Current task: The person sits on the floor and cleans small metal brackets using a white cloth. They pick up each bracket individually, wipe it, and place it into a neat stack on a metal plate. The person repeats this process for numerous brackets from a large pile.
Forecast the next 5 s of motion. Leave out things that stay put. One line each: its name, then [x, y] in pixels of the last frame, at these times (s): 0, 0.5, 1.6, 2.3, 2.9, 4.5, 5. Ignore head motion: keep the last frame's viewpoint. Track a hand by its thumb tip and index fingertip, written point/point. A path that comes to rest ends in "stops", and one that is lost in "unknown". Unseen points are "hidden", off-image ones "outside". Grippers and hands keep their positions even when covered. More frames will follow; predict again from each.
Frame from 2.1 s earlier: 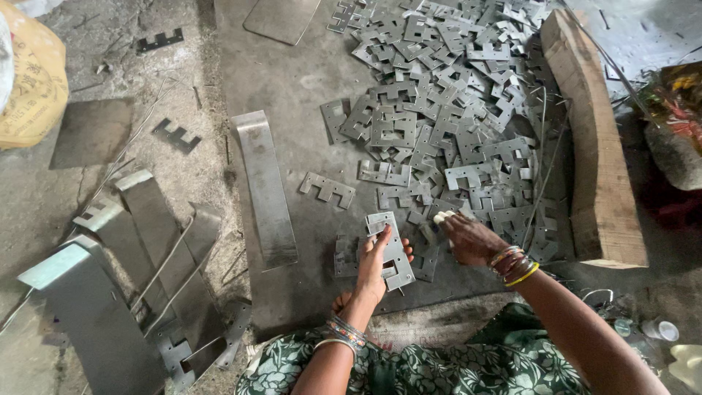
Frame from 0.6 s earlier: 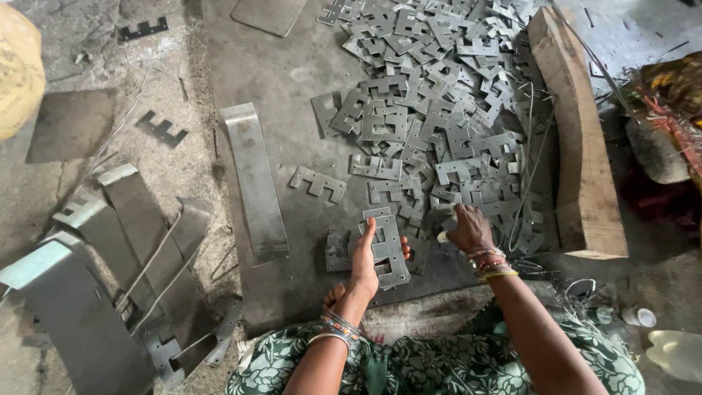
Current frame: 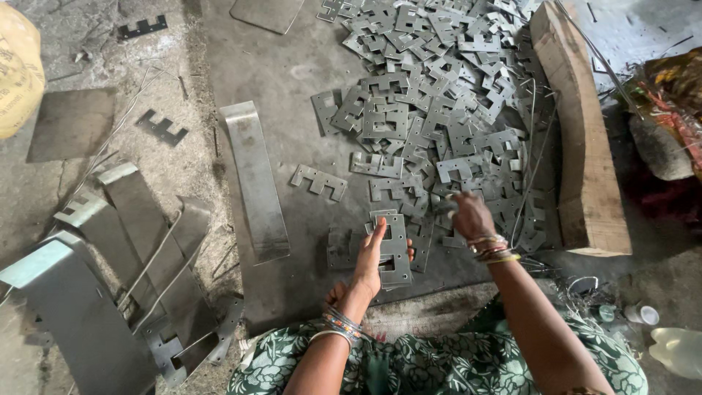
thick stack of E-shaped metal plates: [392, 249] [387, 247] [384, 244] [384, 246] [394, 247] [383, 234] [383, 241]
left hand: [380, 223]/[397, 231] [373, 217]/[394, 229] [372, 219]/[391, 226] [356, 216]/[388, 220] [384, 225]/[398, 227] [370, 215]/[387, 213] [350, 199]/[361, 200]
right hand: [449, 209]/[444, 193] [457, 207]/[457, 193] [467, 202]/[461, 190] [450, 231]/[462, 219] [463, 227]/[468, 215] [431, 196]/[428, 180] unknown

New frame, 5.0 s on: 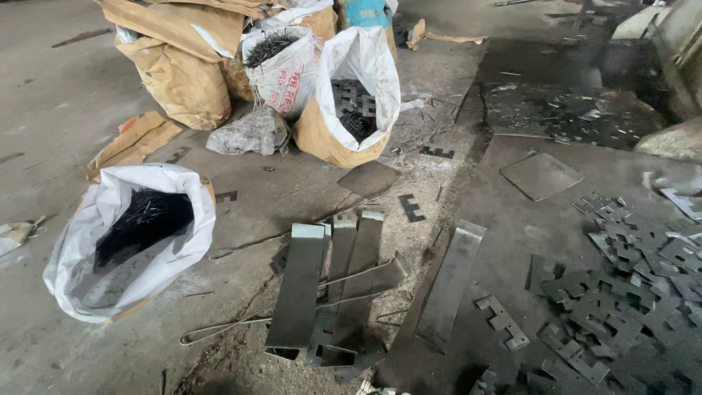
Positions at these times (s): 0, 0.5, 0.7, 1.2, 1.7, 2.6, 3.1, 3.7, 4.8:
left hand: [549, 351]/[551, 363] [549, 387]/outside [526, 368]/[557, 387] [563, 381]/outside [554, 372]/outside [553, 375]/outside [547, 367]/outside [551, 370]/outside [564, 390]/outside

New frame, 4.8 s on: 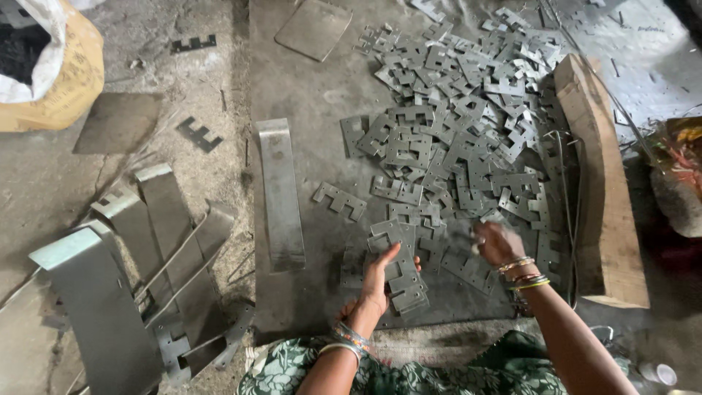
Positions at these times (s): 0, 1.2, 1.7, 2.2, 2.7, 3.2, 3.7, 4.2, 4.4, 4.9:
thick stack of E-shaped metal plates: [399, 269] [400, 269] [396, 267] [402, 263] [446, 270] [427, 267] [450, 274] [447, 279] [452, 277] [409, 234]
left hand: [396, 245]/[406, 245] [390, 246]/[407, 250] [395, 252]/[400, 247] [423, 266]/[412, 253] [456, 273]/[444, 265] [418, 244]/[417, 227] [429, 243]/[431, 231] [439, 263]/[428, 253] [331, 267]/[332, 249] [286, 304]/[300, 299]
right hand: [474, 241]/[468, 224] [447, 243]/[459, 226] [458, 247]/[474, 233] [453, 273]/[456, 248] [449, 288]/[458, 251] [434, 291]/[453, 245] [452, 292]/[480, 247] [470, 297]/[473, 271] [468, 292]/[468, 269] [406, 253]/[408, 232]

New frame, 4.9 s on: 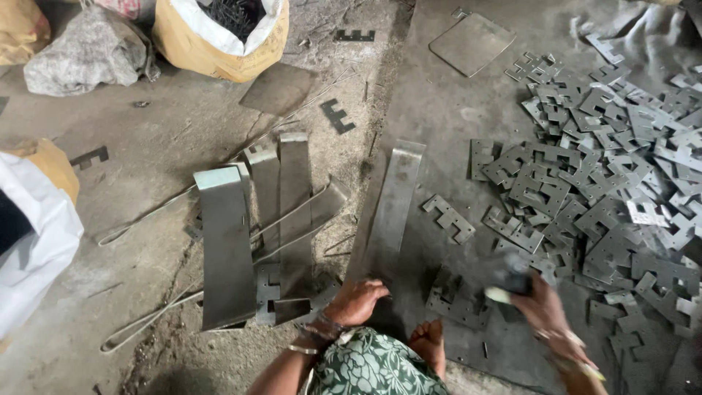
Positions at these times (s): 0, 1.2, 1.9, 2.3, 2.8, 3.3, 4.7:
thick stack of E-shaped metal plates: [507, 276] [401, 169] stops
small stack of E-shaped metal plates: [458, 298] [458, 298] [440, 309] [413, 231] [392, 176] [399, 198] [399, 198]
left hand: [374, 294]/[388, 295] [381, 308]/[386, 296] [410, 324]/[406, 307] [385, 327]/[387, 312] [389, 319]/[385, 306] [440, 364]/[436, 341] [507, 356]/[502, 343]
right hand: [507, 295]/[514, 274] [489, 253]/[498, 223] [459, 323]/[453, 298] [426, 243]/[421, 224] [405, 181]/[414, 143] [511, 258]/[508, 238] outside

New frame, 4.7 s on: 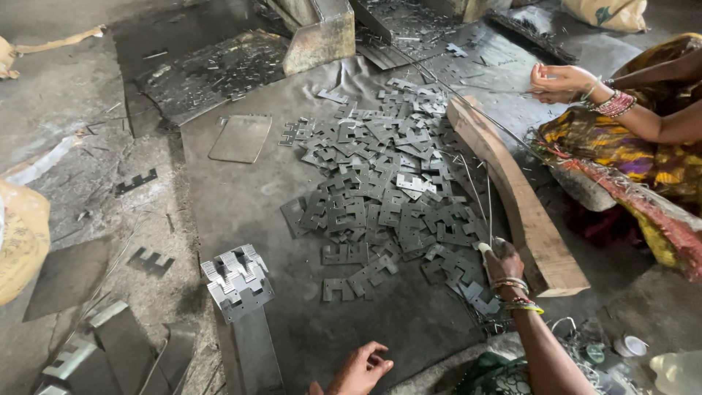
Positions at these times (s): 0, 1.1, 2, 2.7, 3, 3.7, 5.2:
long bent wire rod: [482, 204] [500, 273] [580, 322] [455, 263] [324, 216] [431, 229] [455, 220]
left hand: [391, 362]/[386, 353] [387, 363]/[379, 347] [389, 372]/[381, 350] [394, 372]/[386, 347] [387, 366]/[378, 345] [382, 372]/[372, 349] [344, 314]/[376, 326]
right hand: [478, 241]/[498, 231] [584, 373]/[573, 330] outside/[659, 370] [507, 307]/[497, 283] [351, 254]/[352, 234] [471, 265]/[468, 246] [400, 349]/[385, 344]

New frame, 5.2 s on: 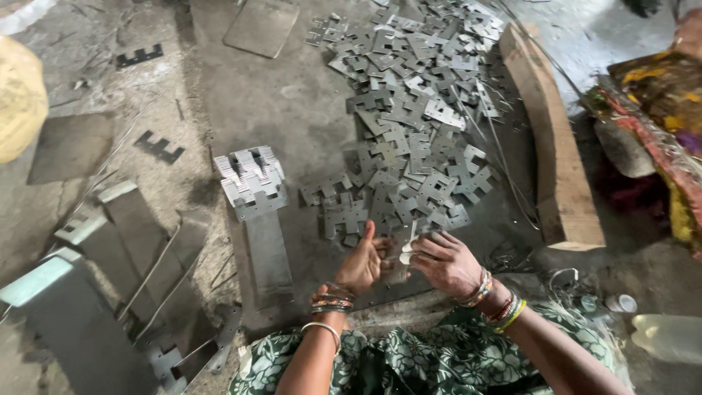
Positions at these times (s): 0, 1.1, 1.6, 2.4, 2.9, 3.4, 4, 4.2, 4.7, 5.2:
thin stack of E-shaped metal plates: [395, 255] [343, 226] [356, 237] [361, 233] [364, 229] [362, 233] [376, 241] [381, 247] [373, 236] [372, 232]
left hand: [368, 228]/[394, 246] [350, 223]/[336, 211] [349, 216]/[354, 218] [341, 213]/[356, 207] [353, 216]/[357, 211] [336, 214]/[363, 212] [363, 220]/[372, 212] [368, 219]/[372, 213] [346, 213]/[368, 209] [349, 220]/[360, 212]
right hand: [425, 267]/[412, 260] [396, 213]/[405, 196] [441, 218]/[442, 215] [362, 240]/[364, 221] [368, 252]/[371, 226] [442, 211]/[463, 188] [377, 231]/[384, 205] [394, 221]/[414, 197] [476, 191]/[492, 183] [373, 251]/[381, 229]

